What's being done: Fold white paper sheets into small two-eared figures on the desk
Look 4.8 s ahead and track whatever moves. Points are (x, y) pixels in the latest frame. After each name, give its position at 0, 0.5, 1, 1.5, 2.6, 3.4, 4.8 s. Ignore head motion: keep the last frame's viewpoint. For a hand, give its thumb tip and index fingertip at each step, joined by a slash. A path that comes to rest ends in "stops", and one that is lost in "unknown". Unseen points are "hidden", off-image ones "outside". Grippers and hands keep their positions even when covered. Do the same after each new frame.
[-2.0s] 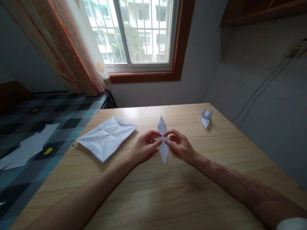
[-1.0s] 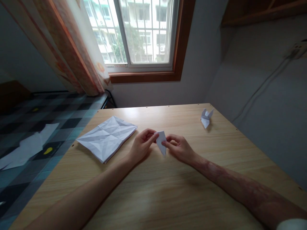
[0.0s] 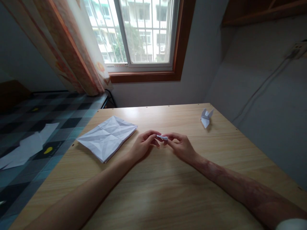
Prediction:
folded white paper figure: (163, 138) (163, 140) (161, 140) (159, 141) (159, 143) (161, 143) (162, 143)
left hand: (159, 135)/(161, 137) (163, 139)/(163, 142) (162, 138)/(161, 143) (159, 136)/(158, 144) (160, 137)/(158, 145) (163, 140)/(160, 145) (164, 142)/(164, 144)
right hand: (163, 140)/(161, 139) (164, 139)/(165, 139) (166, 139)/(166, 130) (164, 140)/(166, 130) (165, 139)/(165, 137) (168, 137)/(167, 138) (167, 136)/(168, 139)

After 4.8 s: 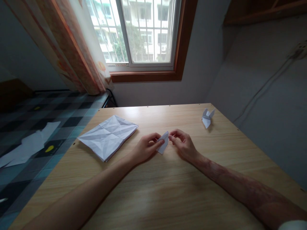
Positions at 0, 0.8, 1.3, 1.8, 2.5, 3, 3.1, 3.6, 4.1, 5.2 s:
folded white paper figure: (163, 142) (165, 139) (165, 137) (165, 136) (163, 131) (164, 130) (165, 130) (164, 138) (162, 139) (163, 141)
left hand: (165, 142)/(164, 144) (165, 144)/(165, 143) (165, 143)/(162, 147) (165, 143)/(163, 146) (161, 139)/(163, 139) (161, 135)/(162, 139) (163, 139)/(164, 141) (163, 142)/(162, 147) (159, 143)/(160, 145) (163, 139)/(161, 137)
right hand: (169, 136)/(169, 139) (170, 133)/(171, 136) (171, 133)/(172, 130) (170, 134)/(171, 133) (165, 144)/(166, 145) (166, 141)/(166, 142) (168, 138)/(168, 139) (172, 134)/(172, 129) (170, 135)/(169, 135) (166, 138)/(168, 137)

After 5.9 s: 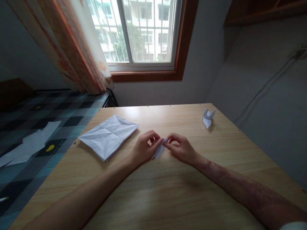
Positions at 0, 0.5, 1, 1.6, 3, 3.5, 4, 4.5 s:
folded white paper figure: (160, 149) (167, 146) (166, 144) (164, 143) (165, 141) (165, 137) (163, 143) (162, 146)
left hand: (164, 139)/(160, 144) (165, 143)/(164, 141) (165, 145)/(164, 142) (164, 143)/(164, 140) (163, 142)/(165, 138) (165, 142)/(163, 142) (164, 139)/(162, 141) (163, 137)/(162, 139)
right hand: (163, 145)/(164, 144) (167, 140)/(168, 140) (167, 140)/(167, 140) (165, 142)/(165, 141) (165, 142)/(167, 143) (166, 141)/(171, 136) (163, 144)/(164, 137) (162, 147)/(165, 146)

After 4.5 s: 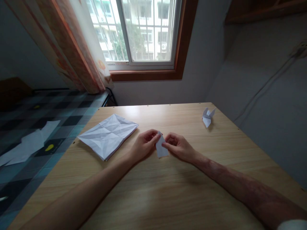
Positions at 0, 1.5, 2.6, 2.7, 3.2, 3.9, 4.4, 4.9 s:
folded white paper figure: (161, 146) (165, 136) (162, 132) (163, 132) (166, 134) (165, 135) stops
left hand: (162, 136)/(161, 139) (166, 145)/(162, 146) (161, 137)/(160, 139) (161, 137)/(160, 140) (164, 138)/(164, 141) (163, 140)/(165, 142) (164, 139)/(163, 144) (163, 139)/(161, 147)
right hand: (161, 146)/(164, 145) (169, 134)/(173, 128) (170, 141)/(167, 141) (169, 142)/(166, 142) (166, 138)/(172, 137) (164, 140)/(167, 140) stops

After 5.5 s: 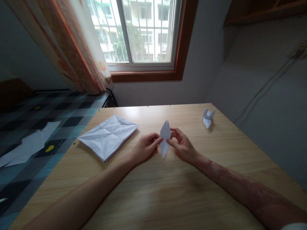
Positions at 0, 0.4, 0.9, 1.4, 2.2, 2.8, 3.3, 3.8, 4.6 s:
left hand: (164, 139)/(162, 145) (164, 141)/(159, 138) (164, 140)/(167, 139) (164, 141)/(166, 141) (166, 144)/(167, 144) (165, 143)/(167, 142) (165, 141)/(165, 138) stops
right hand: (167, 139)/(166, 132) (165, 142)/(165, 136) (167, 140)/(162, 132) (167, 138)/(168, 129) (169, 136)/(170, 132) (170, 135)/(172, 136) (167, 140)/(165, 140) (168, 139)/(164, 141) (168, 138)/(170, 134)

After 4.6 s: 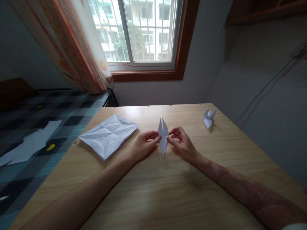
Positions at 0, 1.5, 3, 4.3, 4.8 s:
folded white paper figure: (163, 137) (164, 136) (162, 143) stops
left hand: (164, 138)/(165, 138) (165, 139)/(164, 144) (165, 141)/(161, 148) stops
right hand: (168, 138)/(171, 134) (163, 145)/(163, 148) (172, 134)/(173, 133) stops

